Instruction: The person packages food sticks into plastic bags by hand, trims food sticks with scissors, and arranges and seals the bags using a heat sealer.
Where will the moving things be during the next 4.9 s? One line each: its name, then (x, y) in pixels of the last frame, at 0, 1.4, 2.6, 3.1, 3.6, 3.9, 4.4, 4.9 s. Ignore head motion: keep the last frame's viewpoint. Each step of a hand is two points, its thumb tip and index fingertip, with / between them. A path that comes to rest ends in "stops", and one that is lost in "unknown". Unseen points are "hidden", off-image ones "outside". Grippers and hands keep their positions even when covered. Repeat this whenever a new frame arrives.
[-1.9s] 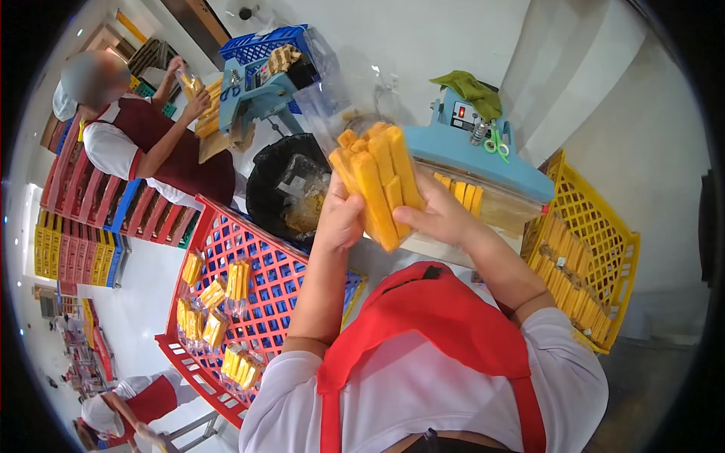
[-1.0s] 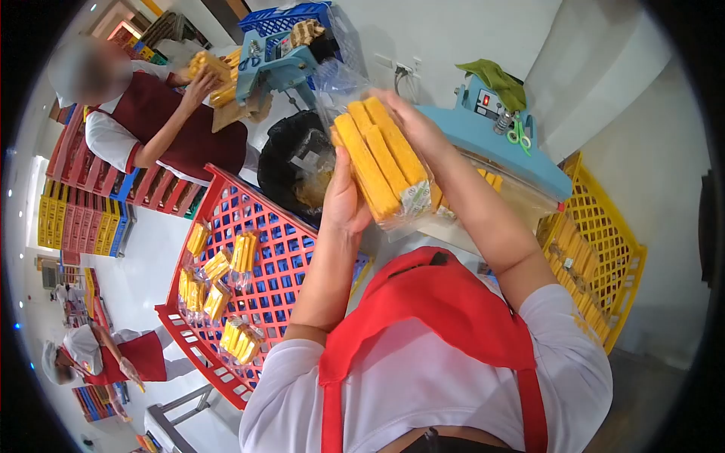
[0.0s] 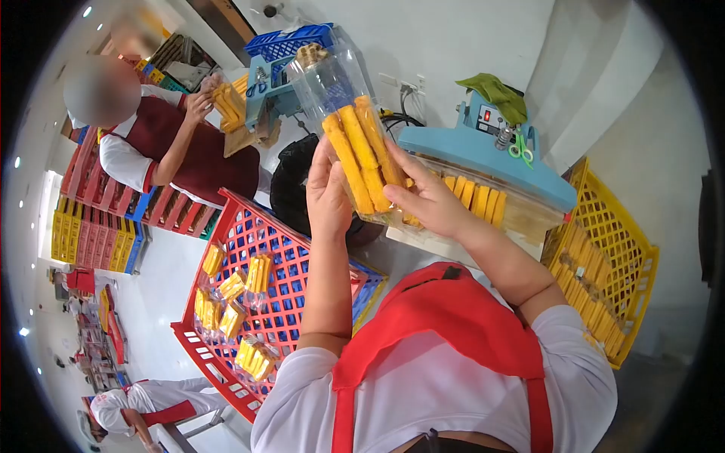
clear bag of yellow food sticks: (362, 153) (420, 182) (559, 246) (541, 262) (539, 263) (543, 266) (539, 266) (568, 233)
left hand: (341, 161)/(328, 131) (395, 188)/(405, 157) (553, 234)/(556, 231) (553, 230)/(554, 224) (545, 226)/(545, 224) (552, 230)/(552, 226) (547, 225)/(547, 223) (571, 252)/(571, 198)
right hand: (388, 192)/(384, 143) (422, 125)/(407, 109) (567, 261)/(566, 257) (560, 238)/(559, 237) (558, 236)/(560, 227) (561, 242)/(567, 225) (559, 253)/(565, 230) (619, 231)/(634, 211)

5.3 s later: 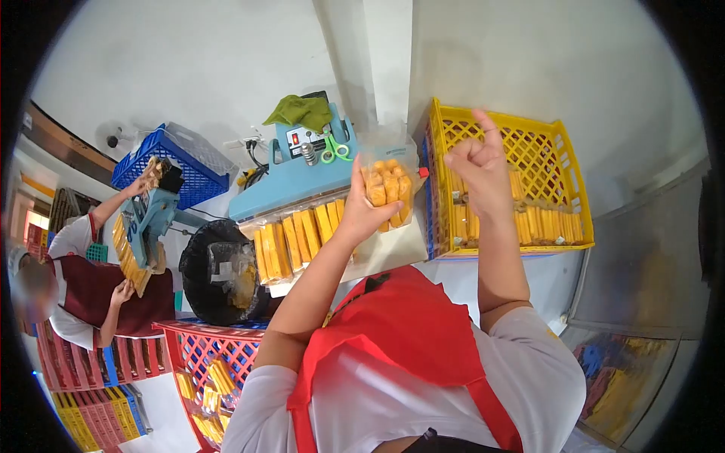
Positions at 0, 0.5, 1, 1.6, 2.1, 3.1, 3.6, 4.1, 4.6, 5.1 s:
clear bag of yellow food sticks: (387, 189) (398, 206) (348, 196) (347, 192) (359, 183) (396, 223) (411, 239) stops
left hand: (399, 204)/(359, 155) (398, 228)/(376, 162) (340, 197)/(339, 149) (326, 188)/(337, 146) (347, 168)/(354, 146) (381, 209)/(385, 194) (384, 207)/(392, 200) (389, 205)/(387, 194) (384, 210)/(382, 211) (397, 211)/(402, 203)
right hand: (442, 164)/(473, 116) (419, 166)/(383, 115) (401, 130)/(407, 98) (376, 187)/(351, 187) (376, 159)/(384, 124) (411, 209)/(404, 197) (409, 207)/(410, 208) (405, 205)/(406, 183) (413, 202)/(415, 188) (411, 212)/(408, 215)

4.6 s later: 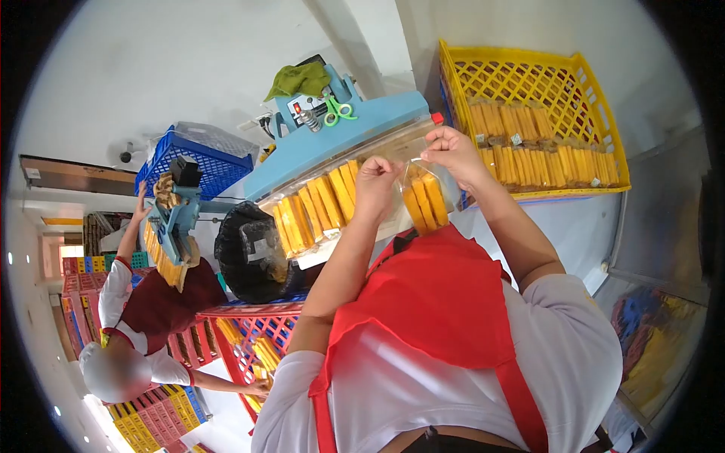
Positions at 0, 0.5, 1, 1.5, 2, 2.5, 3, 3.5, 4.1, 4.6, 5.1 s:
clear bag of yellow food sticks: (424, 198) (426, 198) (431, 186) (415, 165) (386, 176) (384, 180) (378, 177) stops
clear bag of yellow food sticks: hidden hidden hidden hidden hidden (320, 416) (320, 416) (320, 416) (315, 419) (275, 400) (195, 316)
left hand: (395, 165)/(392, 167) (409, 165)/(413, 156) (412, 157)/(413, 155) (392, 145)/(384, 142) (357, 207)/(350, 191) (272, 300)/(266, 298) (294, 364)/(293, 359) (325, 400)/(331, 393) (303, 410)/(324, 412) (281, 397)/(281, 402) (217, 327)/(195, 309)
right hand: (425, 153)/(425, 137) (425, 164)/(423, 167) (425, 145)/(426, 148) (408, 153)/(407, 141) (384, 158)/(383, 148) (387, 156)/(392, 149) (308, 140)/(314, 136) (272, 220)/(278, 212) (270, 258)/(271, 252) (268, 262)/(264, 257) (215, 281)/(216, 301)

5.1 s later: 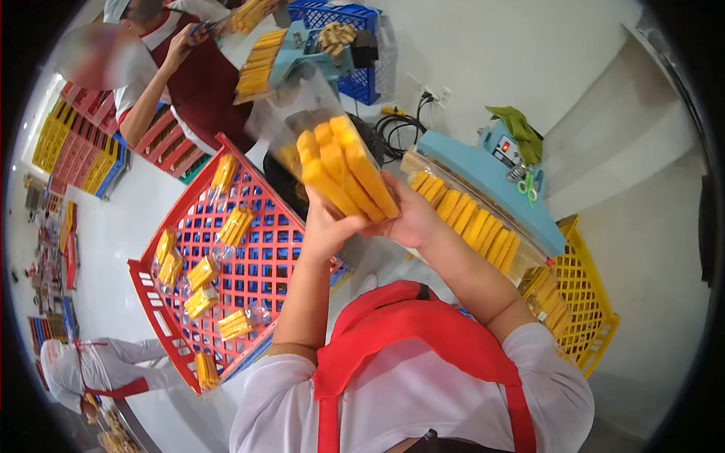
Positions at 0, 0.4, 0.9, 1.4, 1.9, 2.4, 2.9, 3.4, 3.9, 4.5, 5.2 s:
clear bag of yellow food sticks: (343, 170) (436, 216) (428, 148) (427, 148) (410, 155) (445, 176) (477, 190) (503, 205) (491, 209) (468, 212) (464, 220)
left hand: (361, 213)/(336, 160) (450, 224)/(407, 139) (412, 152)/(390, 103) (400, 130)/(426, 130) (398, 145)/(421, 139) (433, 154)/(459, 162) (477, 164)/(505, 176) (506, 185)/(535, 202) (463, 190)/(474, 182) (462, 191)/(460, 170) (453, 215)/(468, 197)
right hand: (388, 172)/(355, 180) (455, 154)/(414, 152) (466, 161)/(447, 133) (462, 135)/(449, 115) (431, 143)/(431, 118) (510, 116)/(510, 111) (507, 142)/(497, 138) (571, 161)/(562, 158) (574, 235)/(569, 227) (505, 230)/(503, 233) (504, 233)/(505, 241)

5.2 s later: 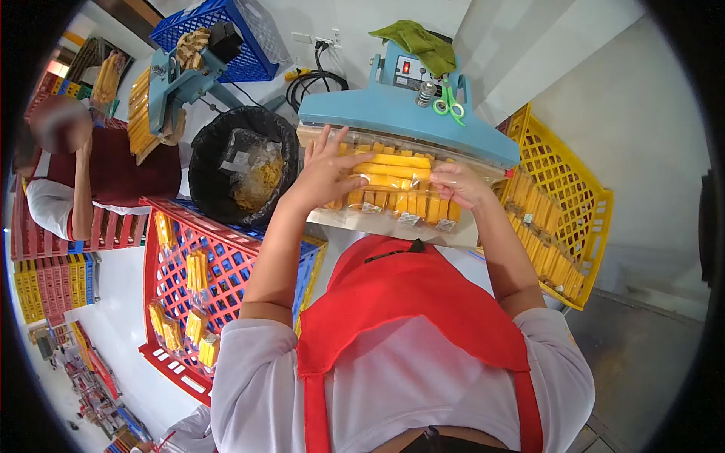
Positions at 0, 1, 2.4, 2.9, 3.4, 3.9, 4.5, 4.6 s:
yellow food stick: (399, 161) (323, 116) (238, 139) (209, 178) (188, 202) (184, 211) (182, 201) (184, 202)
green-handled scissors: (447, 101) (447, 101) (448, 51) (224, 170) (211, 159) (190, 176) (195, 179) (200, 175)
left hand: (360, 183)/(369, 155) (348, 141)/(345, 113) (253, 155)/(244, 142) (216, 192)/(216, 172) (190, 215)/(203, 196) (180, 230)/(198, 209) (174, 215)/(190, 188) (175, 217)/(191, 192)
right hand: (432, 174)/(438, 182) (417, 122)/(406, 117) (459, 76)/(453, 48) (254, 190)/(240, 162) (234, 172)/(224, 158) (225, 180)/(206, 167) (225, 193)/(213, 163) (228, 193)/(215, 167)

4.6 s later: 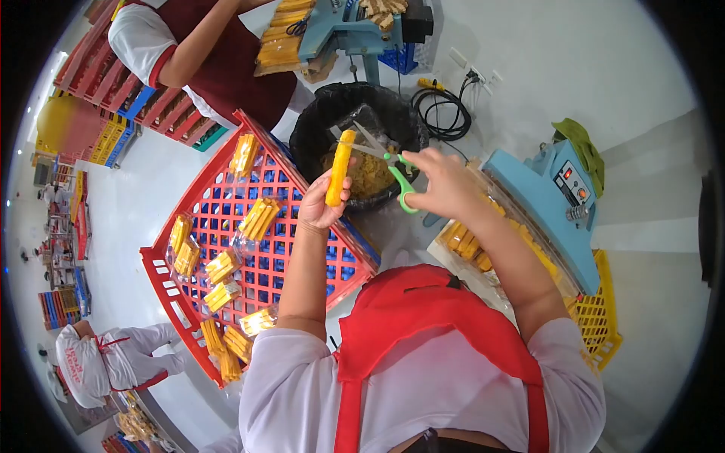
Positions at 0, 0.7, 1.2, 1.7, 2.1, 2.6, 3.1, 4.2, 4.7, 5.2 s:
yellow food stick: (340, 168) (337, 173) (345, 178) (352, 169) (377, 174) (481, 197) (507, 212) (595, 293) (560, 281) (549, 283)
green-handled scissors: (392, 161) (392, 160) (412, 139) (410, 182) (545, 163) (588, 203) (588, 208) (589, 221) stops
left hand: (324, 179)/(351, 161) (323, 179)/(345, 163) (333, 187)/(352, 169) (350, 186)/(340, 171) (375, 190)/(368, 177) (475, 205)/(480, 189) (515, 229)/(517, 213) (526, 217)/(525, 207) (505, 264)/(533, 233) (506, 267)/(536, 244)
right hand: (411, 200)/(407, 162) (413, 199)/(412, 158) (418, 177)/(428, 138) (420, 215)/(416, 188) (540, 196)/(550, 164) (584, 213)/(588, 205) (585, 222)/(584, 211) (608, 314)/(607, 308) (573, 301)/(570, 295) (565, 301)/(562, 297)

